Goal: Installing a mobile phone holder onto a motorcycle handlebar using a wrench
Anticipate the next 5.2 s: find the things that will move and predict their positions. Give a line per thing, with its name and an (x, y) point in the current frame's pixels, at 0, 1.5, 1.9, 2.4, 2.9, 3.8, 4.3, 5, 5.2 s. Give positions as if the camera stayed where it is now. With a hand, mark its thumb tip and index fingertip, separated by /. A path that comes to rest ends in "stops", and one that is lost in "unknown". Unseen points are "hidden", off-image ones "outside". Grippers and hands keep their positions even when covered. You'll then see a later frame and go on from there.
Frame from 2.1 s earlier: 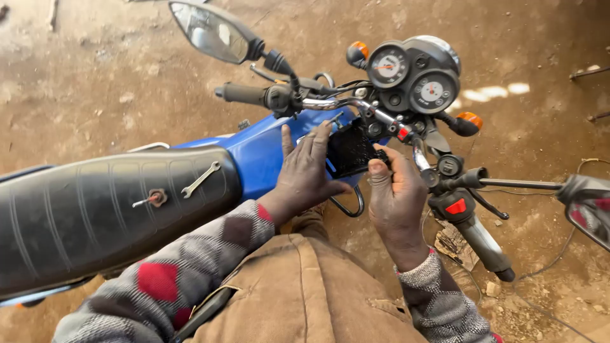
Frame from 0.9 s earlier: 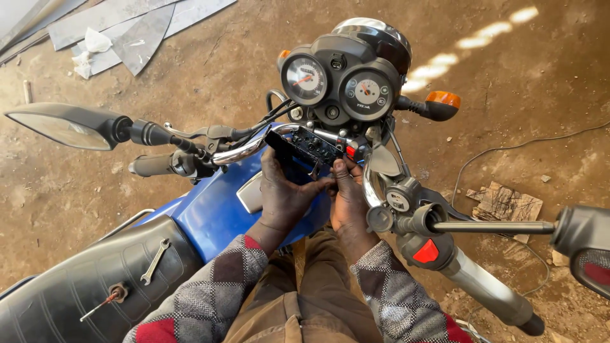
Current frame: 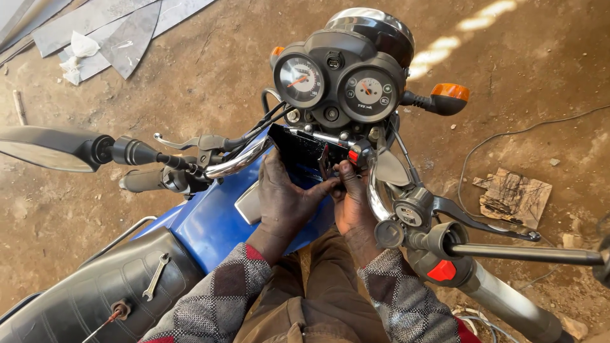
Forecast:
small silver bolt: hidden (349, 217) (339, 214) (345, 183) (347, 182) (352, 214) (342, 198) (336, 202) (337, 202)
left hand: (334, 180)/(283, 145) (320, 187)/(276, 154) (314, 188)/(276, 155) (326, 182)/(272, 148) (328, 181)/(273, 145) stops
right hand: (343, 162)/(350, 165) (346, 218)/(342, 215) (333, 224)/(348, 213) (344, 195)/(346, 188) (344, 193)/(352, 173) (353, 199)/(355, 175) (348, 206)/(349, 199) (341, 201)/(335, 190) (340, 199)/(340, 179)

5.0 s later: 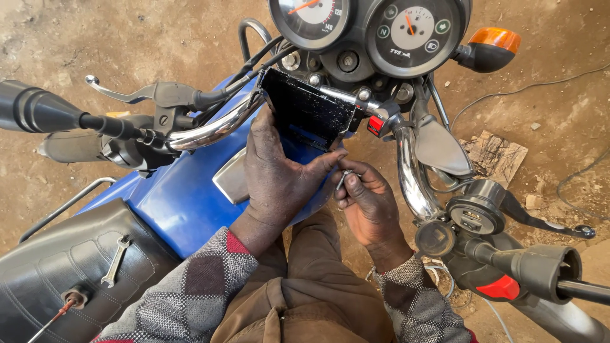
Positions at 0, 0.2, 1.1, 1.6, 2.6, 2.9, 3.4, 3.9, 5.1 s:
black metal phone holder: (309, 110) (309, 110) (305, 115) (308, 118) (317, 123) (314, 117) (321, 109) (319, 108) (317, 106)
small silver bolt: (342, 179) (345, 180) (347, 171) (359, 154) (344, 186) (325, 261) hidden hidden hidden
right hand: (350, 179)/(341, 163) (351, 177)/(349, 150) (349, 175)/(357, 172) (354, 162)/(371, 159) (343, 192)/(349, 192) (335, 275)/(324, 277) (360, 148)/(359, 135) (368, 124)/(379, 112) (368, 127)/(383, 120)

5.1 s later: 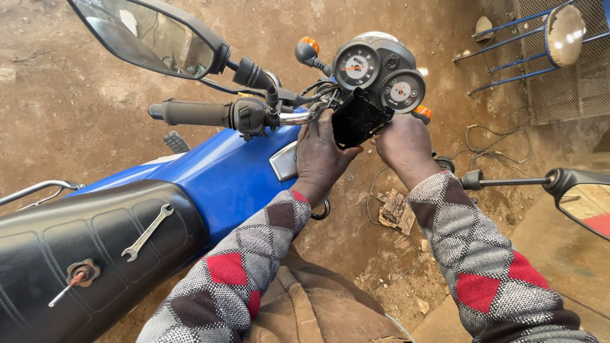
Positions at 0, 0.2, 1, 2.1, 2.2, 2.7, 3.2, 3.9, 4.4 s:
right hand: (383, 135)/(388, 134) (385, 135)/(387, 135) (384, 131)/(384, 136) (382, 134)/(379, 138) (380, 135)/(379, 139) (383, 131)/(377, 141) (378, 132)/(373, 141) (388, 134)/(376, 131) (383, 130)/(383, 124)

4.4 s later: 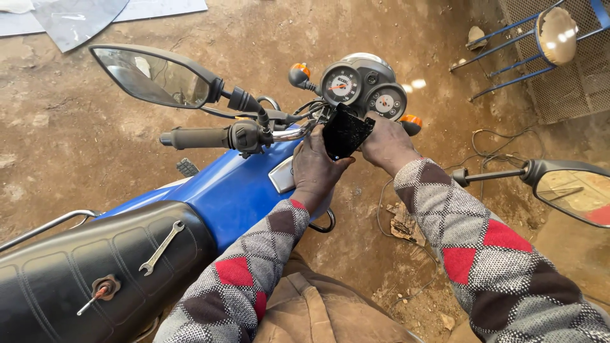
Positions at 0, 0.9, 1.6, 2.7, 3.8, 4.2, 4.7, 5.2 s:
black metal phone holder: (347, 132) (347, 132) (347, 131) (346, 130) (345, 132) (341, 135) (335, 144) (332, 149)
left hand: (355, 161)/(322, 126) (354, 162)/(322, 125) (353, 163)/(322, 126) (352, 163)/(321, 124) (351, 165)/(314, 118) (310, 155)/(294, 140) (301, 156)/(293, 148) (307, 157)/(300, 148)
right hand: (368, 138)/(369, 132) (369, 139)/(369, 135) (367, 139)/(365, 137) (361, 137)/(361, 135) (359, 139)/(367, 115) (353, 150)/(359, 125) (348, 177)/(351, 143) (380, 153)/(371, 135)

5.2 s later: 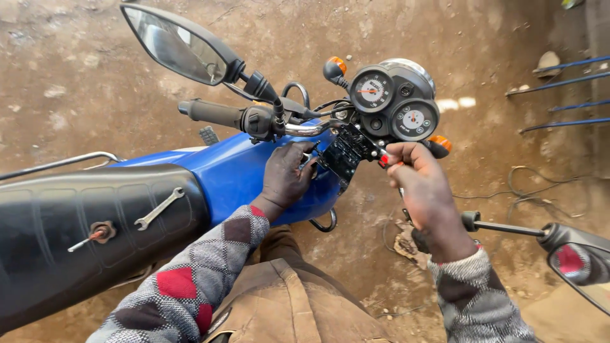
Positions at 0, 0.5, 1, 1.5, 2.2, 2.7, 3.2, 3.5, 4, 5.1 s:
black metal phone holder: (344, 154) (337, 157) (339, 158) (344, 164) (333, 150) (333, 154) stops
small silver bolt: (385, 152) (384, 144) (382, 136) (387, 141) (369, 133) hidden hidden hidden hidden hidden
left hand: (317, 156)/(312, 146) (307, 154)/(313, 150) (313, 158)/(314, 152) (316, 169)/(315, 162) (309, 148)/(311, 144) (302, 152)/(304, 150) stops
right hand: (392, 171)/(388, 150) (395, 134)/(400, 122) (383, 137)/(394, 126) (387, 147)/(398, 138) (372, 138)/(378, 123) (358, 139)/(357, 120) (345, 142)/(348, 125) (346, 140)/(348, 123) (350, 141)/(350, 128) (351, 140)/(359, 137)

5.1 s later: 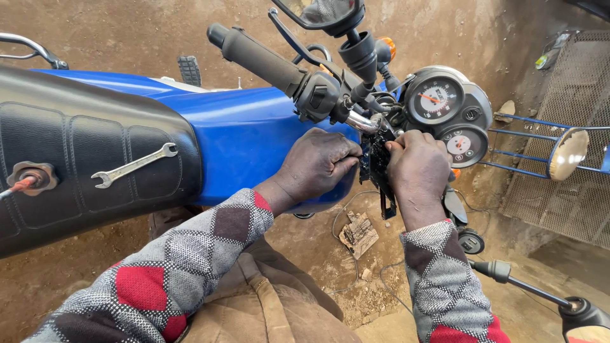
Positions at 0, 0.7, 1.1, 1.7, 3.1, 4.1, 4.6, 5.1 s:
left hand: (358, 157)/(362, 155) (359, 160)/(360, 156) (357, 158)/(359, 156) (356, 159)/(355, 158) (347, 164)/(352, 160) (350, 160)/(350, 157) stops

